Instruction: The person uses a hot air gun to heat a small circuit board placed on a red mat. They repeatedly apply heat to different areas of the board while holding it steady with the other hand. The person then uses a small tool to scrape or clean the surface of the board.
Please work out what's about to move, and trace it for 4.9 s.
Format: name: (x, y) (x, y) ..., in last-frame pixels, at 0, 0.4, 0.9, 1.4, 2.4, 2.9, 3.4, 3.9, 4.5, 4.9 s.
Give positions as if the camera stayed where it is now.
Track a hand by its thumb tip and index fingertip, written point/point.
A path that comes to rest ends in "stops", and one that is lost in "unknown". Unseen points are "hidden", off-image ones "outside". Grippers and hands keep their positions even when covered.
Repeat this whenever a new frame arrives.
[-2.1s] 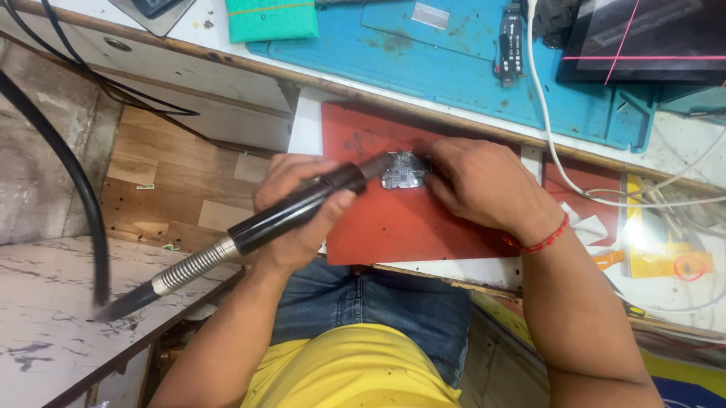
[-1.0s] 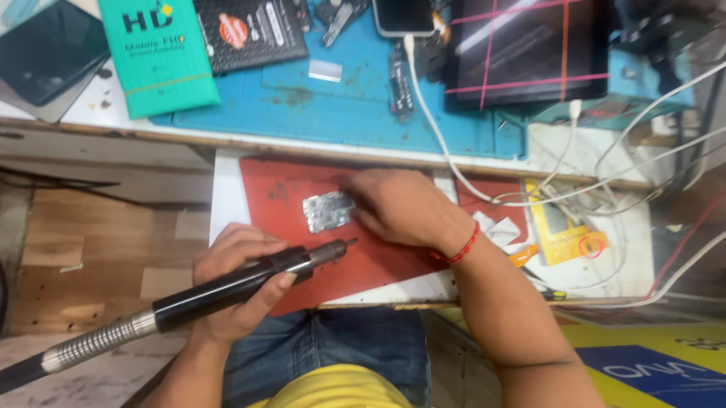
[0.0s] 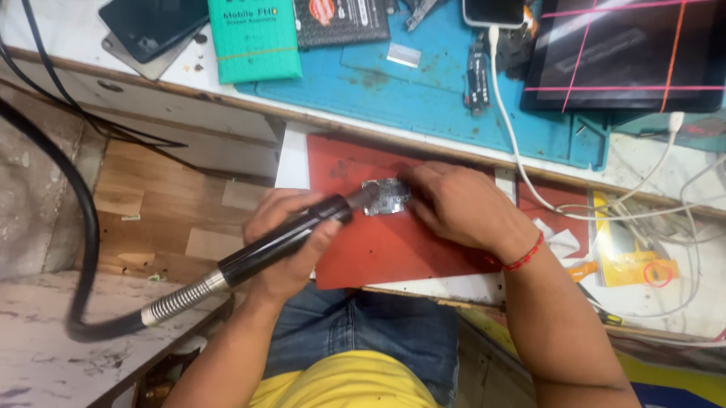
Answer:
black hot air gun: (284, 240) (301, 245) (299, 243) (298, 252) (289, 254) (297, 252) (302, 251) (297, 246) (291, 246) (278, 237)
left hand: (337, 222)/(319, 198) (355, 240)/(342, 210) (351, 236)/(338, 211) (350, 244)/(337, 217) (343, 240)/(327, 214) (351, 248)/(342, 219) (359, 248)/(343, 210) (349, 240)/(332, 207) (351, 238)/(333, 210) (329, 213)/(312, 192)
right hand: (414, 200)/(406, 176) (418, 195)/(410, 168) (419, 198)/(409, 169) (421, 200)/(415, 171) (425, 200)/(425, 180) (422, 198)/(408, 169) (417, 196)/(404, 168) (411, 195)/(403, 172) stops

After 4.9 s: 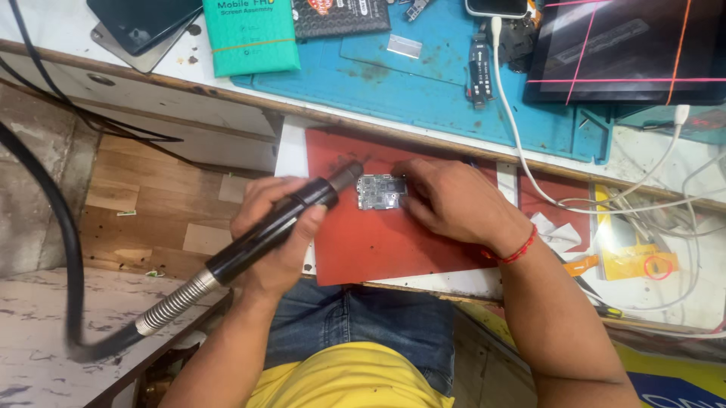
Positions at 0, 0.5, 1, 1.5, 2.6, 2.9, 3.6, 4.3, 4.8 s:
black hot air gun: (270, 232) (262, 231) (264, 233) (269, 240) (282, 242) (273, 232) (284, 238) (285, 244) (283, 245)
left hand: (323, 207)/(306, 186) (311, 205)/(295, 186) (319, 207)/(304, 188) (327, 219)/(314, 199) (335, 220)/(316, 202) (328, 211)/(311, 189) (337, 222)/(320, 200) (341, 232)/(327, 208) (337, 234)/(324, 206)
right hand: (408, 198)/(395, 169) (403, 196)/(394, 170) (407, 194)/(397, 165) (420, 193)/(423, 176) (414, 197)/(408, 169) (415, 195)/(408, 169) (413, 194)/(406, 168) (410, 191)/(399, 165) (397, 215)/(391, 136)

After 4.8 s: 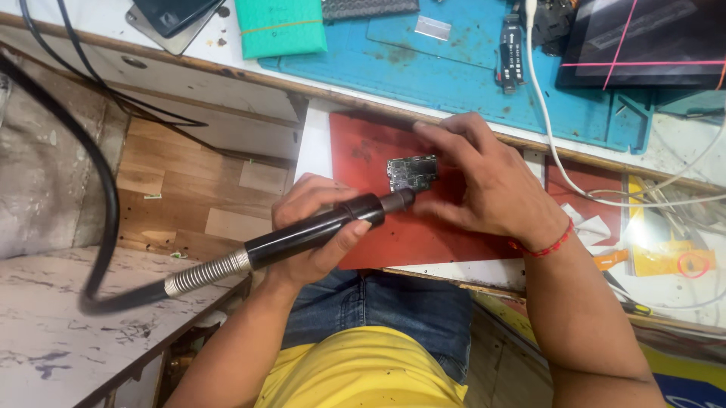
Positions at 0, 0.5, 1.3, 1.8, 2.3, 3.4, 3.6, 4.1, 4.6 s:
black hot air gun: (312, 232) (316, 229) (295, 227) (293, 214) (302, 221) (302, 224) (296, 220) (307, 217) (302, 221)
left hand: (366, 225)/(354, 197) (367, 222)/(357, 197) (344, 204)/(326, 176) (343, 190)/(325, 165) (354, 204)/(334, 176) (359, 212)/(340, 186) (349, 200)/(332, 177) stops
right hand: (425, 210)/(425, 129) (482, 284)/(489, 105) (443, 181)/(431, 156) (445, 186)/(430, 150) (431, 217)/(466, 104) (437, 186)/(432, 155) (436, 189)/(429, 156) (440, 187)/(427, 157) (441, 185)/(428, 152)

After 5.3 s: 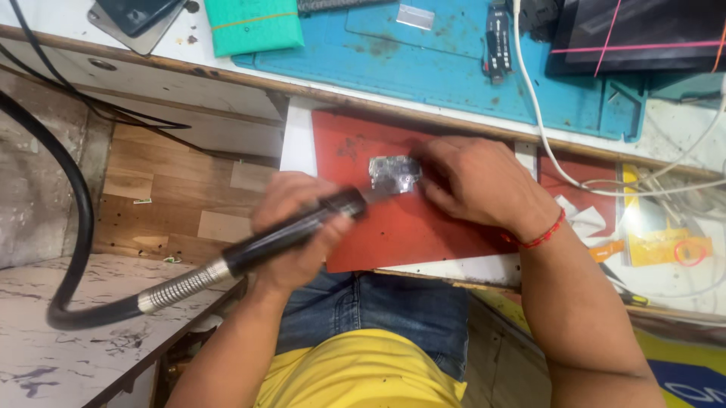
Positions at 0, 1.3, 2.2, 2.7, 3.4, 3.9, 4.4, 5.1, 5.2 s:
black hot air gun: (292, 232) (290, 224) (292, 220) (296, 226) (298, 224) (300, 226) (286, 219) (296, 217) (307, 231)
left hand: (348, 217)/(333, 196) (343, 206)/(328, 183) (346, 201)/(329, 180) (349, 210)/(333, 185) (353, 213)/(334, 180) (355, 218)/(340, 189) (344, 207)/(325, 179) (348, 203)/(326, 173) (363, 228)/(344, 191)
right hand: (427, 181)/(416, 151) (440, 176)/(433, 147) (431, 174)/(425, 147) (426, 173)/(419, 144) (423, 164)/(418, 133) (425, 169)/(415, 135) (428, 151)/(419, 117) (424, 177)/(413, 141) (424, 176)/(413, 140)

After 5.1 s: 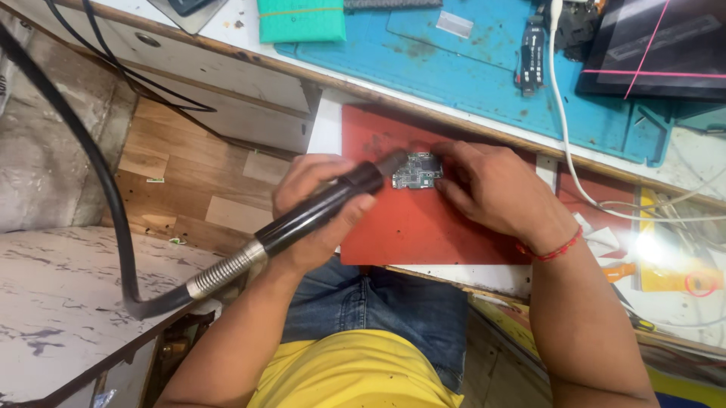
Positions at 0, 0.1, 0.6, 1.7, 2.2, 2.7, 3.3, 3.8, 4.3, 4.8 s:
black hot air gun: (318, 210) (328, 224) (321, 224) (314, 216) (317, 224) (312, 225) (304, 211) (303, 217) (307, 216) (301, 224)
left hand: (371, 200)/(350, 169) (384, 226)/(368, 189) (379, 223)/(363, 187) (369, 200)/(349, 174) (371, 217)/(355, 186) (369, 215)/(352, 189) (362, 200)/(346, 176) (357, 206)/(341, 190) (360, 199)/(341, 174) (357, 206)/(342, 191)
right hand: (442, 182)/(434, 146) (442, 181)/(434, 145) (439, 180)/(436, 146) (449, 180)/(438, 144) (441, 182)/(435, 151) (443, 181)/(446, 152) (444, 186)/(435, 156) (443, 180)/(444, 153) (442, 180)/(444, 153) (443, 181)/(450, 159)

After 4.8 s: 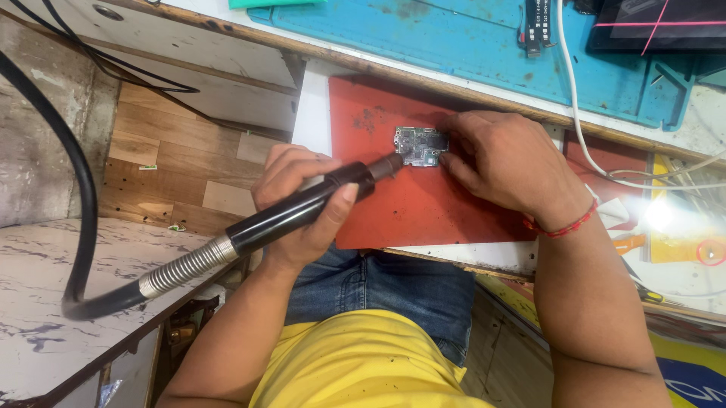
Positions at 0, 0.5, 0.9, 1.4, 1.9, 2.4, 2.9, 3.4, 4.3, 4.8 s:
black hot air gun: (297, 210) (315, 210) (308, 197) (294, 196) (296, 194) (296, 192) (291, 191) (310, 199) (300, 201) (294, 202)
left hand: (356, 189)/(340, 173) (374, 204)/(358, 172) (365, 185)/(347, 158) (354, 178)/(337, 155) (356, 175)/(339, 150) (351, 176)/(329, 146) (347, 171)/(326, 146) (367, 180)/(344, 151) (354, 187)/(334, 166) (354, 180)/(333, 158)
right hand: (448, 159)/(456, 135) (446, 157)/(434, 128) (446, 166)/(434, 133) (444, 159)/(448, 133) (448, 157)/(442, 127) (447, 161)/(440, 130) (449, 155)/(444, 121) (485, 103)/(528, 49) (445, 160)/(437, 126) (445, 160)/(436, 124)

